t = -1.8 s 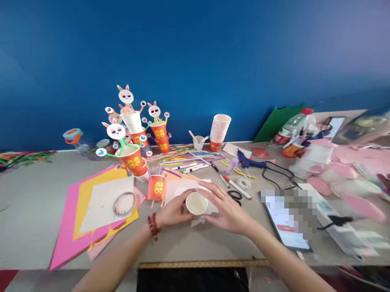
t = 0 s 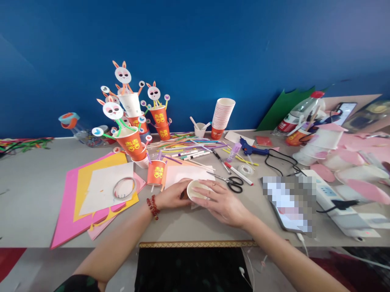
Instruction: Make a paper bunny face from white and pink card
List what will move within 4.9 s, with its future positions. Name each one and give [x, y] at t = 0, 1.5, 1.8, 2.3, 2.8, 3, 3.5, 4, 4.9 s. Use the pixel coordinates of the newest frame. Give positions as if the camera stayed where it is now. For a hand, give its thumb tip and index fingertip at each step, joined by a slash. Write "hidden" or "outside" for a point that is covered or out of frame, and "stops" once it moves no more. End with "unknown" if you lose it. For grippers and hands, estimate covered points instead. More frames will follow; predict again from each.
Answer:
black ballpoint pen: [221, 161] [221, 161] [221, 161] [215, 146] [208, 148] [208, 150] [216, 153] [242, 190] [208, 215]
left hand: [194, 206]/[200, 184] [192, 198]/[195, 203] stops
right hand: [207, 204]/[191, 199] [224, 165]/[222, 162] [222, 158]/[219, 158] [217, 156]/[216, 153] [208, 154]/[204, 159] [206, 155]/[204, 158] [218, 159]/[218, 155] [237, 198]/[226, 194] [206, 218]/[200, 214]

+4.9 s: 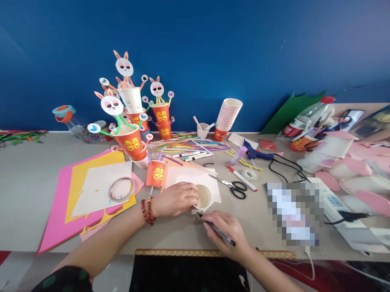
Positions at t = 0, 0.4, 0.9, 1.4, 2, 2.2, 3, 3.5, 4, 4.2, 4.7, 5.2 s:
black ballpoint pen: [217, 230] [239, 231] [261, 237] [220, 208] [220, 207] [221, 207] [229, 213] [229, 211] [232, 213] [258, 233] [210, 229] [207, 230]
right hand: [209, 226]/[202, 222] [225, 222]/[217, 213] [244, 215]/[235, 202] [216, 203]/[209, 195] [215, 204]/[209, 196] [214, 202]/[207, 195] [220, 206]/[211, 195] [219, 206]/[211, 195] [222, 206]/[214, 195] [236, 219]/[226, 212] [205, 223]/[198, 224] [204, 222]/[199, 228]

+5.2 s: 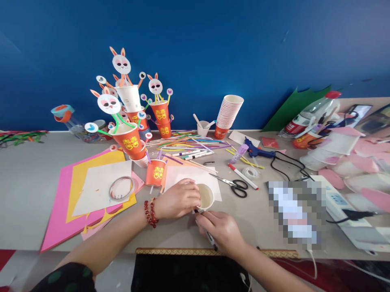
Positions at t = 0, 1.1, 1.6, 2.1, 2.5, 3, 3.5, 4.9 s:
black ballpoint pen: [207, 230] [231, 204] [228, 215] [239, 214] [218, 175] [214, 175] [228, 195] [184, 227]
right hand: [204, 221]/[199, 227] [221, 201]/[216, 202] [220, 210]/[215, 211] [229, 209]/[225, 211] [211, 175]/[213, 180] [206, 179]/[208, 183] [219, 193]/[219, 200] [188, 213]/[186, 216]

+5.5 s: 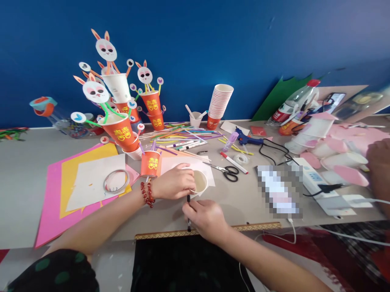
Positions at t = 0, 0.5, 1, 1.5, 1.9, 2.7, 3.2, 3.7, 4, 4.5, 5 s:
short white paper cup: [199, 182] [198, 181] [198, 182] [198, 183] [198, 183] [198, 182] [199, 182] [198, 182] [198, 182] [196, 150] [219, 136]
black ballpoint pen: [189, 213] [235, 170] [194, 156] [182, 159] [179, 162] [174, 160] [182, 157] [207, 161] [224, 164] [228, 178] [227, 186]
left hand: [195, 191]/[191, 194] [192, 190]/[194, 193] [194, 191]/[192, 195] [193, 190]/[191, 195] [194, 191]/[191, 195] [195, 191]/[193, 193] [194, 191]/[191, 193] [193, 191]/[193, 193] [193, 190]/[194, 193] [192, 158]/[193, 160] [220, 142]/[218, 144]
right hand: [191, 209]/[188, 211] [231, 171]/[228, 170] [191, 160]/[192, 162] [183, 164]/[183, 166] [180, 166]/[182, 169] [176, 165]/[176, 169] [184, 162]/[184, 165] [205, 165]/[206, 171] [225, 165]/[217, 163] [224, 181]/[217, 173] [225, 189]/[214, 184]

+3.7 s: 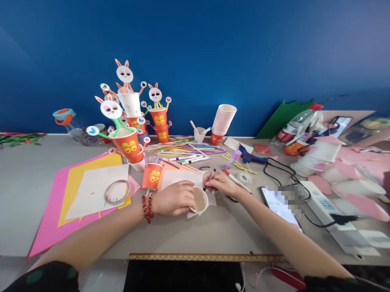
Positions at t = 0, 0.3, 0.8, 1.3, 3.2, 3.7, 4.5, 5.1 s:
short white paper cup: [199, 200] [200, 200] [202, 167] [225, 153] stops
black ballpoint pen: [209, 178] [226, 184] [230, 199] [227, 208] [221, 169] stops
white card with cut-out edge: [188, 182] [188, 182] [188, 182] [188, 182] [188, 182] [188, 182] [188, 189] [189, 190]
left hand: [193, 209]/[193, 212] [193, 209]/[193, 212] [194, 175]/[195, 177] [223, 159]/[221, 160] [188, 246]/[177, 240] [201, 225]/[213, 207] [159, 192]/[155, 175] [160, 191]/[163, 179]
right hand: [207, 183]/[208, 189] [227, 184]/[219, 181] [226, 201]/[219, 192] [226, 210]/[215, 204] [207, 228]/[205, 229] [200, 176]/[180, 192] [209, 212]/[204, 197] [213, 201]/[208, 202]

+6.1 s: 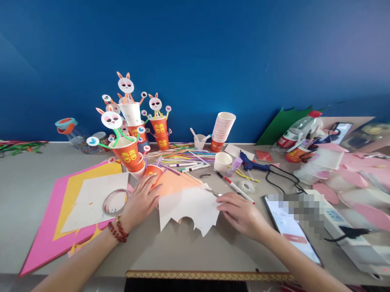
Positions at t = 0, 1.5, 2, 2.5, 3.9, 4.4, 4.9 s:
white card with cut-out edge: [189, 208] [205, 243] [197, 229] [186, 212] [188, 215] [191, 216] [188, 202]
black-handled scissors: [224, 197] [224, 197] [224, 197] [224, 197] [212, 175] [212, 177] [218, 170]
left hand: [157, 195]/[163, 186] [210, 229]/[213, 231] unknown
right hand: [226, 210]/[217, 212] [216, 198]/[203, 181] [115, 239]/[127, 206] unknown

